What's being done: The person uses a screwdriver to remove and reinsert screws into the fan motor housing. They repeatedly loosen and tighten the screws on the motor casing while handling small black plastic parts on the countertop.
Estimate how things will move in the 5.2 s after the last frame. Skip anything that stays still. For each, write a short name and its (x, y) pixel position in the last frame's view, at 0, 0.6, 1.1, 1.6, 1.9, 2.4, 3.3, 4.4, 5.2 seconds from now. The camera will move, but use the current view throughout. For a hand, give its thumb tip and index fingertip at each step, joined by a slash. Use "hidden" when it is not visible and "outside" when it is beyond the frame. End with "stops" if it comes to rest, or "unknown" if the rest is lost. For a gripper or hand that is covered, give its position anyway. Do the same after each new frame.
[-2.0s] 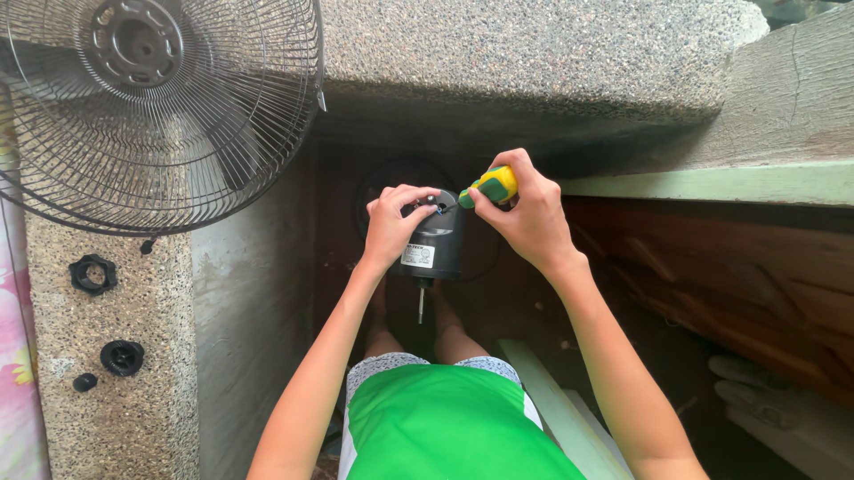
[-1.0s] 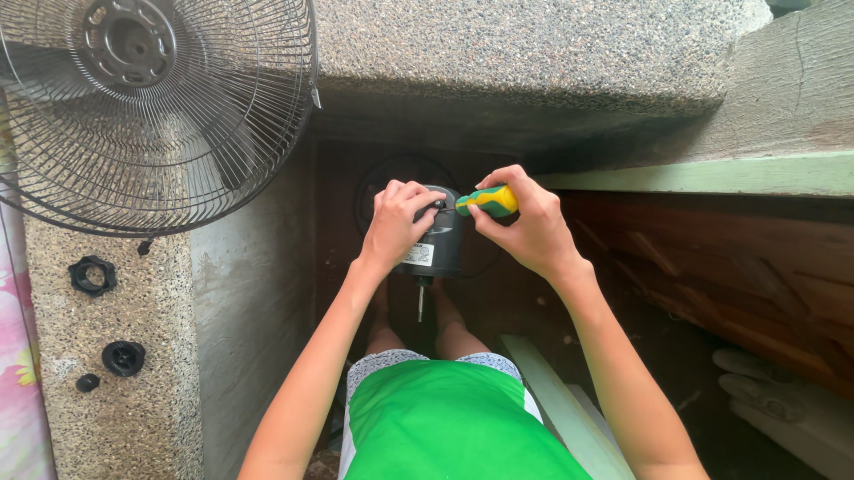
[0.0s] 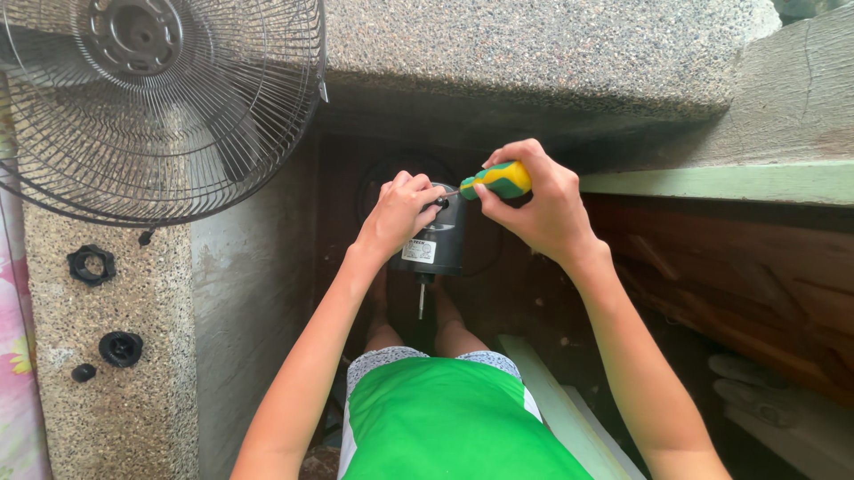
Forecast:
yellow and green screwdriver: (488, 183) (465, 181) (459, 171) (449, 190) (445, 194) (454, 190) (455, 168) (437, 164) (444, 176)
left hand: (434, 212)/(442, 197) (436, 214)/(441, 201) (440, 213)/(439, 198) (437, 212)/(435, 200) (436, 211)/(437, 195) (439, 213)/(439, 195) (438, 211)/(442, 197) (451, 204)/(442, 181) (443, 217)/(444, 182)
right hand: (479, 188)/(496, 160) (450, 197)/(459, 165) (444, 187)/(453, 152) (432, 201)/(430, 178) (429, 204)/(423, 180) (443, 205)/(439, 178) (446, 184)/(445, 153) (433, 187)/(425, 147) (438, 199)/(416, 160)

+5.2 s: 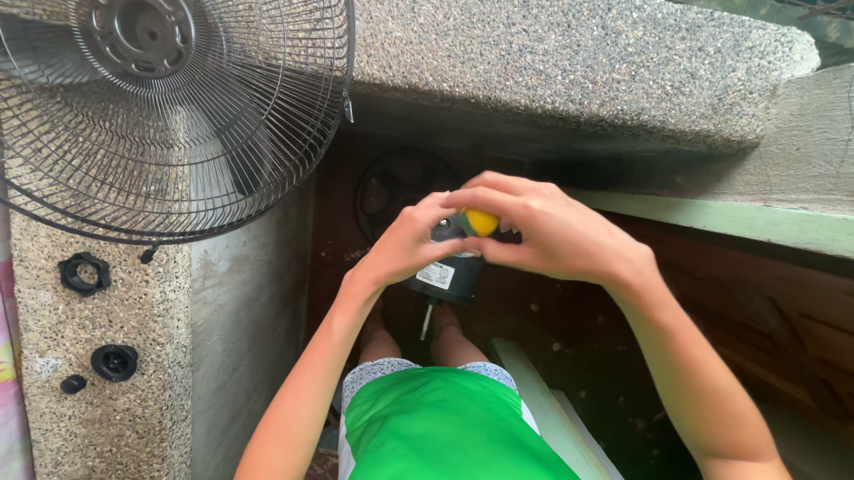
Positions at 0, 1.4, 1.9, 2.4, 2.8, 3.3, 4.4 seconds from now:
yellow and green screwdriver: (478, 221) (490, 224) (486, 202) (471, 221) (487, 215) (488, 181) (480, 197)
left hand: (463, 247)/(466, 210) (463, 239)/(464, 223) (466, 238)/(464, 209) (456, 234)/(463, 211) stops
right hand: (470, 246)/(448, 202) (461, 248)/(460, 210) (454, 220)/(466, 191) (473, 248)/(457, 213) (471, 240)/(468, 198) (462, 213)/(461, 180) (471, 218)/(469, 183)

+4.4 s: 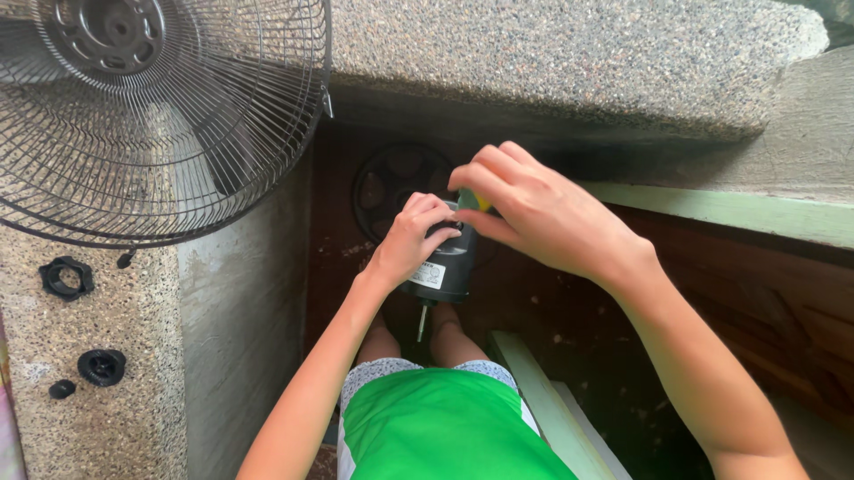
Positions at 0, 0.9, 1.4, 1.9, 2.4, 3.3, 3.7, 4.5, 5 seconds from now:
yellow and green screwdriver: (471, 200) (471, 203) (458, 218) (463, 209) (464, 196) (449, 197) (438, 225) (434, 206) (419, 215)
left hand: (454, 234)/(452, 219) (454, 235)/(451, 218) (452, 231)/(449, 217) (454, 232)/(452, 217) (452, 230)/(452, 216) (446, 228)/(444, 216) (436, 229)/(439, 212) (440, 225)/(437, 213) (430, 220)/(422, 206)
right hand: (462, 222)/(459, 186) (454, 221)/(449, 171) (446, 229)/(420, 182) (454, 227)/(438, 176) (448, 214)/(446, 166) (439, 233)/(431, 199) (432, 230)/(440, 204) (416, 219)/(422, 181) (402, 226)/(432, 199)

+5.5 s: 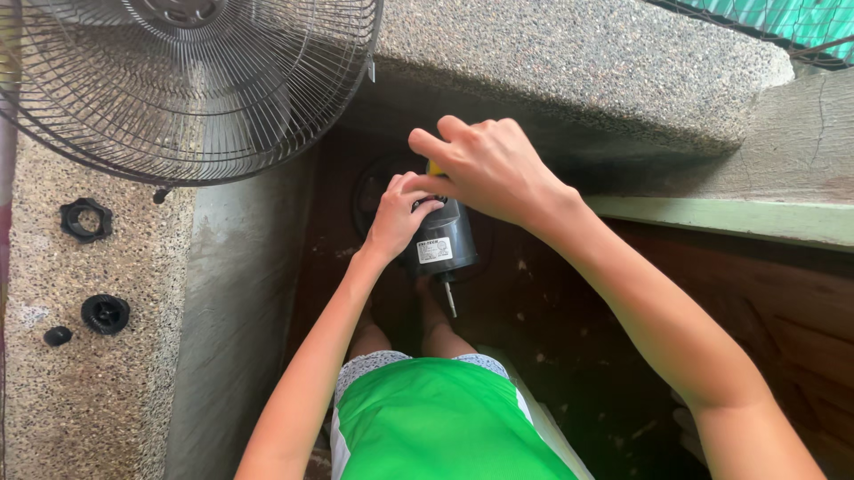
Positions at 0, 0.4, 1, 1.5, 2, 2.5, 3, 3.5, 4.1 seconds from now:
yellow and green screwdriver: (436, 168) (445, 185) (451, 183) (446, 165) (496, 166) (185, 294) (94, 297) (123, 268) (72, 280)
black fan motor housing: (442, 236) (443, 236) (445, 230) (441, 228) (430, 217) stops
left hand: (439, 205)/(437, 195) (432, 202)/(433, 190) (433, 207)/(437, 186) (432, 203)/(436, 189) (388, 207)/(384, 183) (142, 292)/(163, 282) (73, 345)/(40, 337) (74, 337)/(50, 332) (66, 320)/(27, 313)
right hand: (411, 188)/(434, 151) (435, 202)/(451, 167) (444, 204)/(460, 175) (411, 169)/(473, 165) (494, 169)/(541, 156) (206, 326)/(199, 309) (101, 341)/(114, 310) (136, 293)/(117, 267) (74, 296)/(55, 274)

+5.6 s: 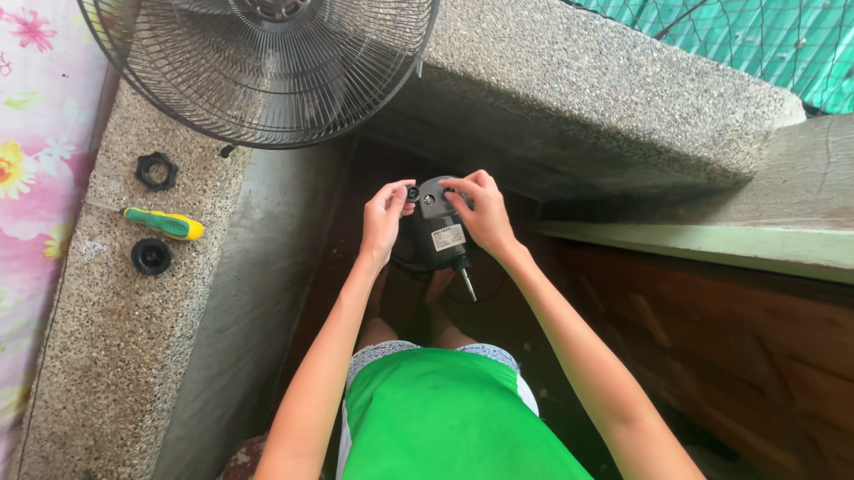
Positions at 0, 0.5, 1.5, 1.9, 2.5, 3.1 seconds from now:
left hand: (405, 188)/(415, 183) (411, 184)/(418, 188) (410, 183)/(417, 188) (419, 185)/(417, 187) (420, 184)/(419, 182) (427, 192)/(421, 183)
right hand: (448, 198)/(444, 184) (435, 206)/(431, 196) stops

